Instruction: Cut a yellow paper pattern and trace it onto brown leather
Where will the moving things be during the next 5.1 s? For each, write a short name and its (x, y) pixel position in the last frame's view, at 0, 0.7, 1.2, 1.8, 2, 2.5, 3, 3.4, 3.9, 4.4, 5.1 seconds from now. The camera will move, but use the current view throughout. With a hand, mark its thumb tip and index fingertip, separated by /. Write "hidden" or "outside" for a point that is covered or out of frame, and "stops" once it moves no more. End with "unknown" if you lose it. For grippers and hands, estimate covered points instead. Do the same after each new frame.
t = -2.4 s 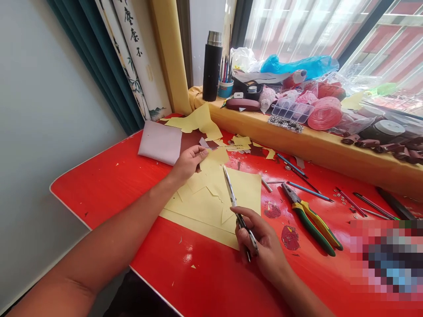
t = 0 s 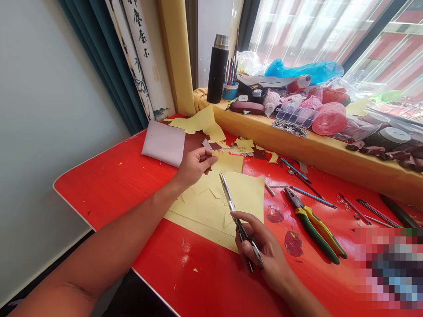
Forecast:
small yellow paper pattern: (227, 163) (230, 167) (232, 171) (232, 173) (233, 173) (233, 173) (233, 174) (232, 174) (233, 174) (232, 172) (232, 170)
left hand: (221, 157)/(213, 160) (223, 161)/(216, 164) (227, 166)/(217, 167) stops

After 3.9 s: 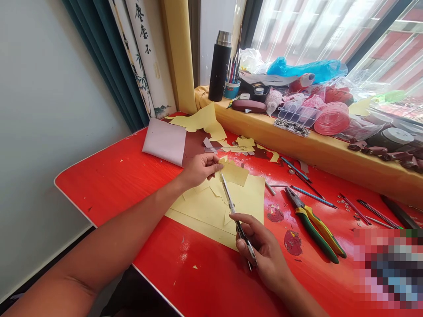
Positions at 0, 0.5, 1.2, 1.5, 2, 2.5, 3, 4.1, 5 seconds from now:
metal scissors: (236, 219) (237, 218) (238, 218) (239, 218) (239, 217) (239, 218) (238, 218) (256, 209) (259, 207)
small yellow paper pattern: (233, 173) (233, 170) (233, 168) (233, 167) (232, 167) (232, 167) (232, 168) (254, 192) (260, 202)
left hand: (226, 166)/(219, 168) (227, 165)/(218, 167) (227, 165)/(217, 167) (227, 164)/(217, 167) (227, 165)/(217, 167) (227, 165)/(217, 166) (227, 165)/(217, 166) (245, 187)/(235, 189) (253, 198)/(242, 199)
right hand: (236, 235)/(228, 220) (237, 233)/(229, 220) (240, 232)/(231, 218) (239, 231)/(231, 216) (239, 231)/(231, 218) (239, 230)/(232, 218) (237, 231)/(231, 219) (252, 213)/(246, 212) (250, 213)/(252, 223)

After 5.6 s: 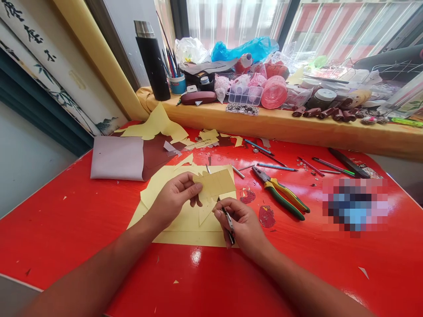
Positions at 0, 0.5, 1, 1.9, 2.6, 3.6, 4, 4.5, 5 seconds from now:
metal scissors: (221, 204) (217, 207) (203, 218) stops
small yellow paper pattern: (215, 185) (214, 184) (183, 156) (191, 165) (195, 167) stops
left hand: (204, 184)/(200, 189) (204, 182)/(198, 188) (176, 158)/(172, 161) (182, 163)/(176, 167) (184, 165)/(181, 169) stops
right hand: (212, 209)/(215, 215) (209, 213)/(211, 217) (203, 234)/(199, 224) (205, 234)/(199, 222) (203, 235)/(200, 225) stops

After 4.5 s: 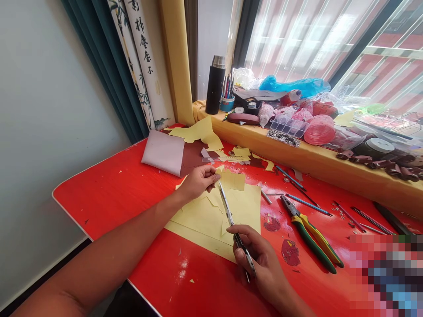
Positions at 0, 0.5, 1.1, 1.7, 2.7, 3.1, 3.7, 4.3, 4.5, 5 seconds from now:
metal scissors: (234, 230) (234, 230) (234, 229) (236, 228) (234, 228) (237, 226) (249, 220) (253, 219) stops
small yellow paper pattern: (231, 180) (231, 179) (230, 179) (230, 177) (228, 175) (223, 164) (252, 201) (255, 209) stops
left hand: (223, 176)/(217, 178) (222, 175)/(216, 178) (222, 176)/(216, 179) (223, 176)/(216, 177) (221, 173)/(215, 175) (217, 164)/(210, 167) (243, 199)/(237, 201) (246, 205)/(239, 206) (247, 208)/(240, 210) (245, 206)/(237, 210)
right hand: (235, 245)/(226, 234) (234, 243)/(225, 234) (234, 243)/(226, 235) (235, 241)/(227, 233) (235, 241)/(227, 234) (237, 237)/(229, 233) (245, 222)/(241, 223) (245, 220)/(250, 230) (244, 221)/(250, 232) (243, 221)/(250, 234)

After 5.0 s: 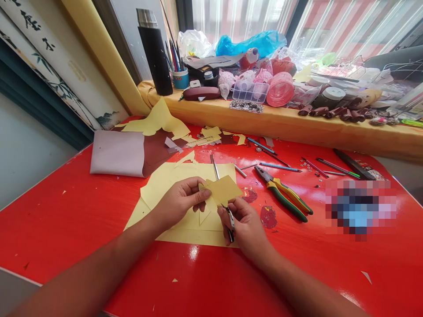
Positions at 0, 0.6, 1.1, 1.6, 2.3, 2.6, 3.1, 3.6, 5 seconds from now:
small yellow paper pattern: (222, 191) (223, 189) (221, 188) (222, 187) (222, 187) (220, 186) (217, 188) (212, 179) (218, 185)
right hand: (212, 207)/(224, 216) (214, 208)/(221, 213) (210, 210)/(221, 215) (211, 210)/(222, 215) (214, 206)/(220, 213) (218, 205)/(219, 209) (221, 204)/(221, 207) (218, 205)/(221, 209) (221, 202)/(222, 207)

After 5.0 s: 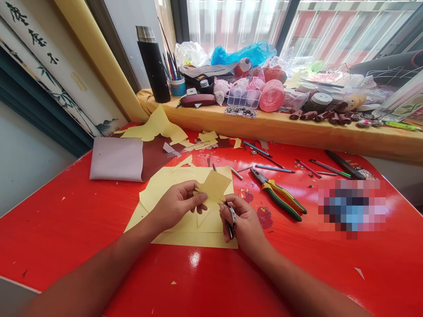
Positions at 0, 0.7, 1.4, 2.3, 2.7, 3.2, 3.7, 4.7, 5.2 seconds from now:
metal scissors: (224, 200) (224, 199) (220, 200) (218, 200) (221, 198) (221, 198) (221, 198) (224, 199) (215, 205)
small yellow paper pattern: (214, 188) (219, 199) (205, 196) (202, 191) (209, 198) (209, 202) (208, 203) (208, 213) (186, 173)
left hand: (210, 194)/(208, 197) (209, 198)/(206, 204) (209, 197)/(208, 196) (207, 193)/(205, 190) (211, 197)/(212, 199) (204, 184)/(198, 205) (211, 195)/(204, 205) (209, 211)/(203, 220) (187, 167)/(184, 172)
right hand: (216, 203)/(218, 208) (218, 203)/(220, 210) (213, 209)/(216, 209) (211, 207)/(214, 210) (217, 202)/(218, 204) (215, 203)/(219, 208) (214, 204)/(218, 207) (218, 200)/(221, 206) (213, 210)/(210, 213)

